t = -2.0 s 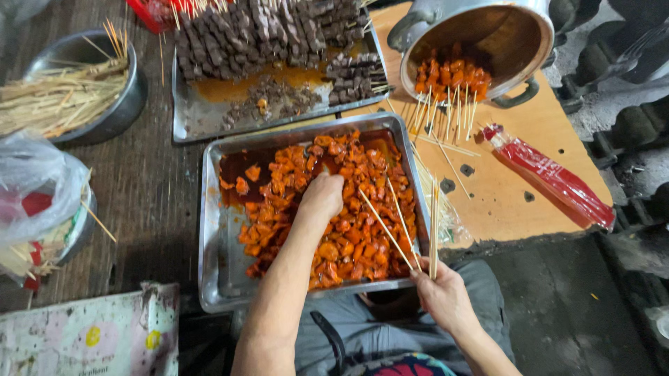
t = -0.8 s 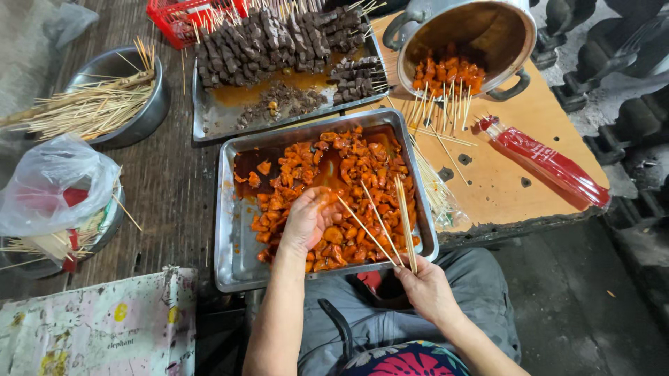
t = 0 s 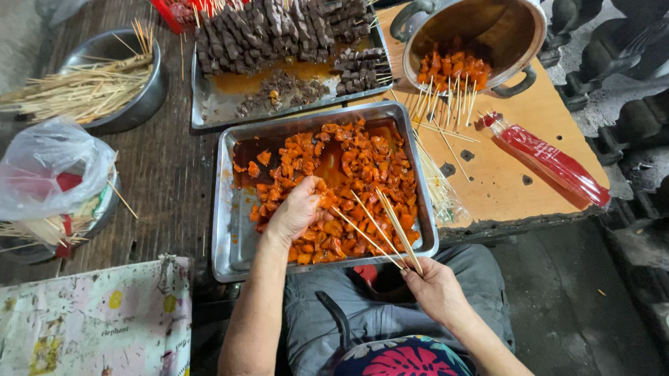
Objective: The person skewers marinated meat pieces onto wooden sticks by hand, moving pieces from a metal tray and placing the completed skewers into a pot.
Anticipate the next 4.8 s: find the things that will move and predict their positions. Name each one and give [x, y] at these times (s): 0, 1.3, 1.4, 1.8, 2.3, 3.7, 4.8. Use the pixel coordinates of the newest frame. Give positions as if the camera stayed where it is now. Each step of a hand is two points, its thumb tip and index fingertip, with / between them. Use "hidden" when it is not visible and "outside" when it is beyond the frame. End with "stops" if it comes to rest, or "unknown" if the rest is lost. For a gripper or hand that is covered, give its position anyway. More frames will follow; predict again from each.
wooden skewer for orange meat: [366, 237] [359, 226] [369, 218] [407, 215] [409, 214] [363, 228] [410, 213]
wooden skewer for orange meat: [377, 228] [379, 220] [391, 213] hidden hidden [380, 219] [434, 219]
bunch of bare wooden skewers: [399, 232] [408, 223] [421, 222] [461, 220] [462, 221] [407, 222] [464, 220]
left hand: [322, 198]/[330, 187] [362, 219]/[366, 219] [373, 214]/[381, 212] [364, 182]/[370, 177] [364, 189]/[377, 180] [340, 186]/[342, 178] [349, 202]/[353, 194]
right hand: [404, 274]/[395, 264] [385, 268]/[383, 266] [395, 263]/[394, 263] [429, 259]/[427, 256] [431, 259]/[429, 255] [390, 270]/[384, 265] [433, 259]/[431, 253]

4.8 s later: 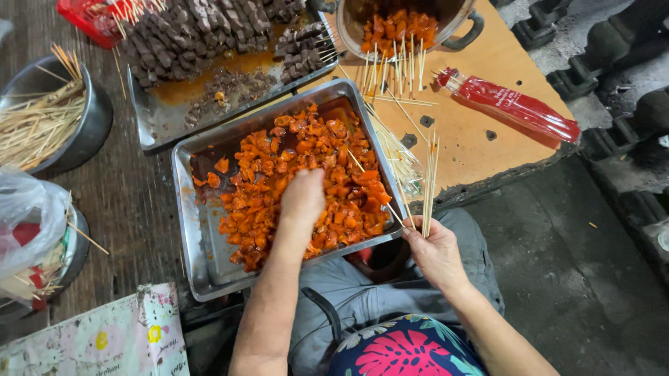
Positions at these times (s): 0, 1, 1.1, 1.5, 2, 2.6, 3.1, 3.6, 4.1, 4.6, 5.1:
wooden skewer for orange meat: [375, 189] [373, 195] [365, 201] [345, 215] [328, 218] [387, 175] [384, 185] [386, 184] [356, 201] [340, 209] [331, 214]
wooden skewer for orange meat: [400, 190] [387, 192] [385, 192] [364, 204] [344, 206] [416, 171] [413, 185] [411, 179] [380, 190] [365, 197] [353, 205]
bunch of bare wooden skewers: [430, 186] [427, 190] [418, 195] [395, 206] [373, 202] [455, 172] [445, 181] [447, 181] [414, 191] [399, 199] [386, 205]
left hand: [315, 189]/[319, 181] [326, 179]/[327, 172] [309, 170]/[311, 163] [294, 173]/[298, 167] [300, 187]/[304, 181] [344, 197]/[344, 179] [316, 181]/[316, 172] [330, 176]/[337, 172] [304, 166]/[308, 159] [295, 170]/[303, 166] [300, 179]/[307, 169]
right hand: [406, 231]/[402, 225] [406, 236]/[403, 231] [399, 243]/[395, 238] [384, 252]/[379, 247] [360, 252]/[355, 250] [421, 220]/[419, 215] [419, 228]/[414, 224] [419, 228]/[416, 224] [396, 240]/[392, 238] [385, 247]/[380, 243] [368, 254]/[365, 251]

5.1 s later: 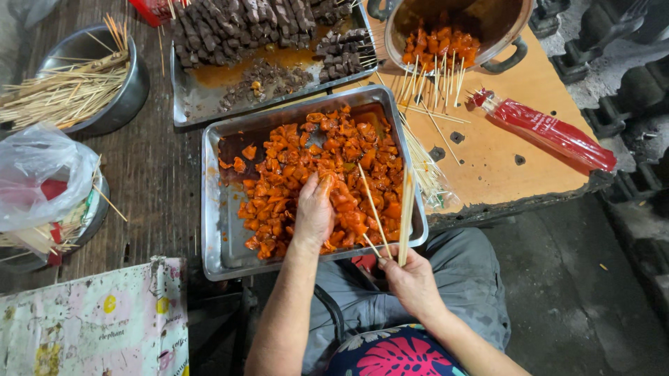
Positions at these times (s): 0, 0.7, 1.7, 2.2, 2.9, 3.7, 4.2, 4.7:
wooden skewer for orange meat: [350, 216] [337, 213] [463, 53] [469, 51] stops
wooden skewer for orange meat: [374, 210] [353, 204] [428, 101] [470, 43] [391, 162] [364, 182] [356, 198] [343, 220]
bunch of bare wooden skewers: [407, 215] [380, 203] [476, 16] [482, 45] [415, 162] [405, 188] [395, 196] [374, 210]
left hand: [327, 177]/[334, 169] [317, 176]/[326, 172] [292, 202]/[289, 198] [291, 174]/[288, 162] [310, 151]/[311, 140] [333, 128]/[333, 114] [329, 150]/[328, 141] [316, 178]/[315, 166]
right hand: [382, 261]/[380, 257] [358, 250]/[358, 247] [477, 66]/[479, 60] [470, 93]/[470, 93] [414, 203]/[409, 194] [388, 228]/[383, 219] [378, 241]/[371, 230] [362, 255]/[355, 247]

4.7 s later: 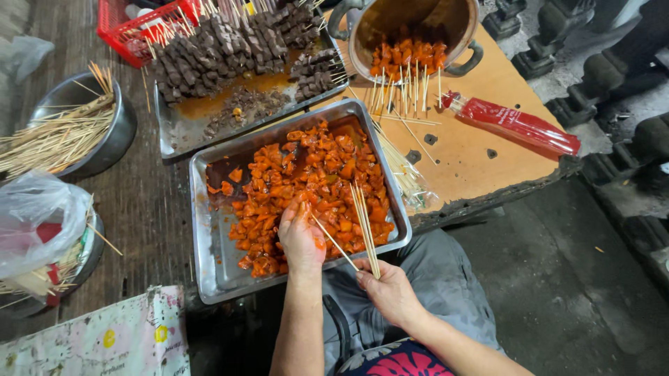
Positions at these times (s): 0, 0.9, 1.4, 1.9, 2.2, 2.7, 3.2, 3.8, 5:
wooden skewer for orange meat: [334, 242] [322, 236] [321, 221] [326, 220] [318, 226] [313, 236] [316, 249] [329, 226] [317, 240]
bunch of bare wooden skewers: [365, 230] [360, 219] [363, 208] [365, 210] [354, 214] [348, 225] [342, 229] [372, 213] [352, 228]
left hand: [304, 204]/[301, 192] [297, 204]/[306, 208] [290, 225]/[291, 215] [242, 213]/[244, 201] [253, 206]/[251, 191] [260, 200]/[261, 190] [270, 207]/[276, 195] [238, 234]/[234, 217] [261, 208]/[262, 198]
right hand: [357, 276]/[349, 269] [348, 269]/[342, 264] [353, 257]/[350, 253] [357, 257]/[352, 253] [350, 261]/[345, 258] [348, 267]/[342, 264] [343, 272]/[336, 269] [360, 262]/[356, 258] [354, 271]/[346, 267]

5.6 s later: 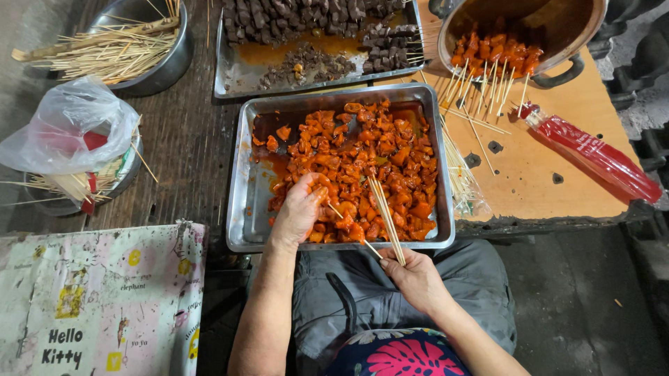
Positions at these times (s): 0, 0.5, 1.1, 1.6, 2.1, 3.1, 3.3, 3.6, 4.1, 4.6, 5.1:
wooden skewer for orange meat: [353, 230] [346, 219] [336, 213] [362, 209] [361, 211] [358, 218] [355, 220] [355, 214] [340, 221] [359, 209] [362, 209]
bunch of bare wooden skewers: [387, 219] [388, 212] [379, 203] [406, 204] [402, 205] [403, 218] [399, 216] [396, 211] [372, 216] [404, 210] [408, 208]
left hand: [325, 188]/[329, 180] [331, 189]/[335, 187] [301, 186]/[305, 190] [281, 195]/[286, 189] [283, 204]/[286, 201] [316, 162]/[318, 157] [321, 168]/[322, 162] [323, 166]/[324, 159] [318, 181]/[321, 179] [318, 180]/[328, 170] [322, 181]/[324, 174]
right hand: [384, 264]/[377, 258] [372, 257]/[368, 253] [365, 248]/[360, 246] [387, 247]/[382, 242] [386, 248]/[383, 243] [390, 261]/[383, 254] [386, 259]/[380, 253] [379, 260]/[374, 258] [368, 256]/[361, 253] [384, 252]/[380, 246] [388, 248]/[383, 243]

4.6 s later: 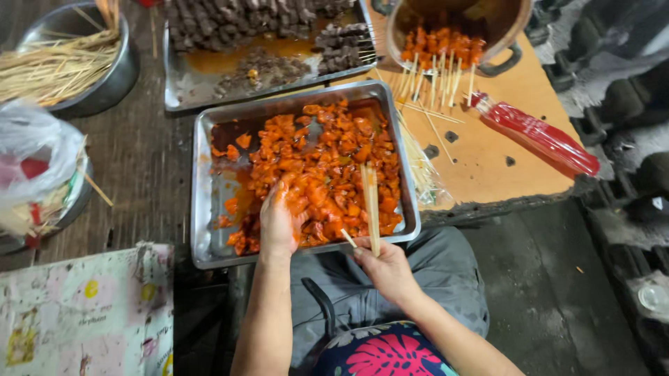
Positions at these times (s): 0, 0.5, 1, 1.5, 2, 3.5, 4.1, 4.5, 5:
wooden skewer for orange meat: [326, 213] [328, 211] [323, 226] [360, 181] [342, 193] [309, 206] [444, 62] [453, 30] [458, 29]
bunch of bare wooden skewers: [371, 209] [375, 206] [361, 224] [407, 186] [385, 197] [346, 200] [476, 68] [465, 30] [402, 162]
left hand: [282, 188]/[291, 177] [286, 189]/[288, 181] [267, 195]/[249, 176] [305, 141]/[305, 139] [302, 150]/[304, 140] [292, 182]/[292, 176] [262, 176]/[255, 166] [262, 168]/[253, 157] [298, 140]/[302, 133]
right hand: [356, 253]/[352, 247] [359, 248]/[355, 243] [365, 261]/[358, 254] [389, 226]/[384, 223] [371, 237]/[365, 231] [338, 243]/[334, 240] [458, 118]/[452, 114] [471, 78]/[469, 73] [411, 197]/[410, 199]

